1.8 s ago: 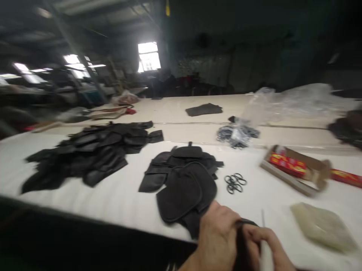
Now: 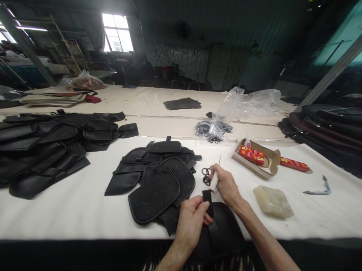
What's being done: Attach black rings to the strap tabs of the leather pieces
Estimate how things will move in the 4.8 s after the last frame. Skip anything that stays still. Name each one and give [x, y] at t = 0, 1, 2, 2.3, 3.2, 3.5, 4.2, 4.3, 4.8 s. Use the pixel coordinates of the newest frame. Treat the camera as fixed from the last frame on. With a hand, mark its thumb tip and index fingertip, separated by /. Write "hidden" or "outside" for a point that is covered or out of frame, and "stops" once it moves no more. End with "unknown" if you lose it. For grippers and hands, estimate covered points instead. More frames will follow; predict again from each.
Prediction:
white-handled awl: [215, 179] [225, 215] [227, 222] [225, 223] [228, 227] [229, 225] [219, 264] [221, 265] [236, 253]
black leather piece with strap tab: [218, 230] [216, 235] [215, 239] [215, 239] [214, 241] [215, 241] [219, 221] [221, 220] [214, 209]
black D-ring: [207, 180] [212, 192] [215, 197] [213, 202] [214, 208] hidden hidden hidden hidden
left hand: [209, 201]/[211, 212] [211, 204]/[215, 215] [212, 206]/[215, 215] [211, 206]/[214, 215] [213, 210]/[218, 206] [210, 210]/[214, 202] [212, 206]/[214, 217] [218, 212]/[217, 218] [216, 213]/[212, 210]
right hand: [213, 177]/[212, 178] [221, 201]/[215, 205] [223, 215]/[218, 217] [220, 215]/[216, 218] [218, 212]/[222, 214] [217, 208]/[223, 213] [223, 254]/[210, 253] [222, 256]/[211, 256] [222, 225]/[228, 235]

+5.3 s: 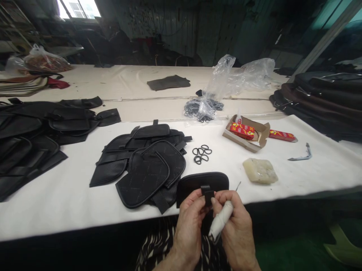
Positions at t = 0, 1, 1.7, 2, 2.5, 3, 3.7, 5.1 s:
white-handled awl: [222, 218] [220, 217] [218, 219] [220, 217] [219, 216] [219, 216] [223, 231] [291, 242]
left hand: [210, 196]/[212, 190] [210, 198]/[210, 200] [209, 198]/[211, 203] [210, 198]/[212, 208] [214, 196]/[214, 210] [209, 194]/[213, 203] [207, 189]/[212, 196] [207, 189]/[210, 197]
right hand: [214, 200]/[218, 207] [213, 200]/[216, 208] [213, 201]/[214, 206] [213, 199]/[213, 203] [213, 199]/[217, 210] [211, 199]/[216, 210] [215, 204]/[216, 213] [255, 218]/[251, 217]

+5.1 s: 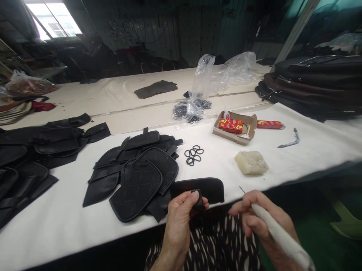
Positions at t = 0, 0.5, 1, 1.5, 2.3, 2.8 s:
white-handled awl: [277, 232] [314, 195] [286, 181] [306, 207] [244, 199] [239, 199]
black leather piece with strap tab: [198, 193] [196, 184] [197, 184] [198, 189] [197, 191] [196, 191]
left hand: [198, 192]/[203, 199] [198, 188]/[199, 187] [200, 190]/[202, 188] [200, 191]/[201, 192] [200, 193]/[205, 196] [198, 191]/[204, 199]
right hand: [242, 214]/[242, 213] [279, 174]/[280, 188] [262, 167]/[265, 176] [263, 189]/[262, 198] [220, 189]/[221, 201] [213, 196]/[216, 201]

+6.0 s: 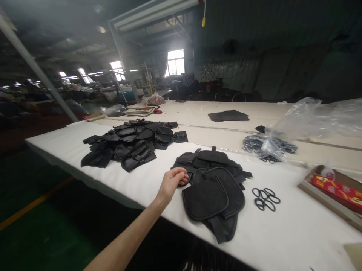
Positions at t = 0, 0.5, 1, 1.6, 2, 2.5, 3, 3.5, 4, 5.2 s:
white-handled awl: hidden hidden outside [262, 218] [279, 236] [334, 241] [334, 237] [330, 237] [331, 240] [320, 253]
black leather piece with strap tab: [205, 199] [205, 192] [203, 192] [204, 185] [241, 235] [270, 259] [269, 260] [271, 262] [270, 265] [272, 262]
black D-ring: hidden hidden hidden hidden hidden [303, 222] [299, 222] [299, 234] [296, 243] [276, 232]
black D-ring: hidden hidden hidden hidden [271, 208] [284, 217] stops
left hand: [186, 174]/[188, 174] [224, 217]/[221, 193] [201, 216]/[219, 216] [208, 204]/[213, 203] [239, 205]/[229, 216] [273, 221]/[276, 232] [277, 224]/[280, 236] [279, 232]/[288, 245] [279, 238]/[285, 249] [283, 235]/[283, 231]

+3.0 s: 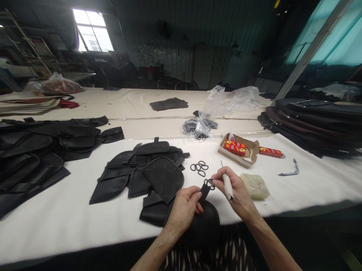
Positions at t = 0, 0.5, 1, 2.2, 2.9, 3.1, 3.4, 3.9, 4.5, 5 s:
white-handled awl: [227, 185] [224, 187] [225, 189] [222, 201] [217, 205] [222, 200] [210, 232] outside outside [220, 244]
black leather piece with strap tab: [201, 224] [201, 225] [200, 229] [201, 225] [203, 225] [204, 216] [190, 207] [193, 225] [197, 218] [198, 214]
black D-ring: [212, 185] [211, 195] [209, 203] [201, 200] hidden hidden hidden hidden hidden hidden
left hand: [202, 192]/[205, 201] [203, 199]/[209, 205] [202, 205]/[206, 210] [205, 200]/[206, 196] [202, 201]/[201, 194] [198, 202]/[196, 204] [189, 200]/[204, 216] [194, 220]/[202, 226] [197, 221]/[197, 219] [202, 216]/[202, 212]
right hand: [213, 180]/[217, 181] [208, 186]/[216, 185] [207, 195]/[213, 190] [206, 193]/[211, 194] [204, 196]/[212, 199] [207, 190]/[215, 192] [200, 211]/[201, 215] [202, 263]/outside [207, 264]/outside [208, 218]/[212, 224]

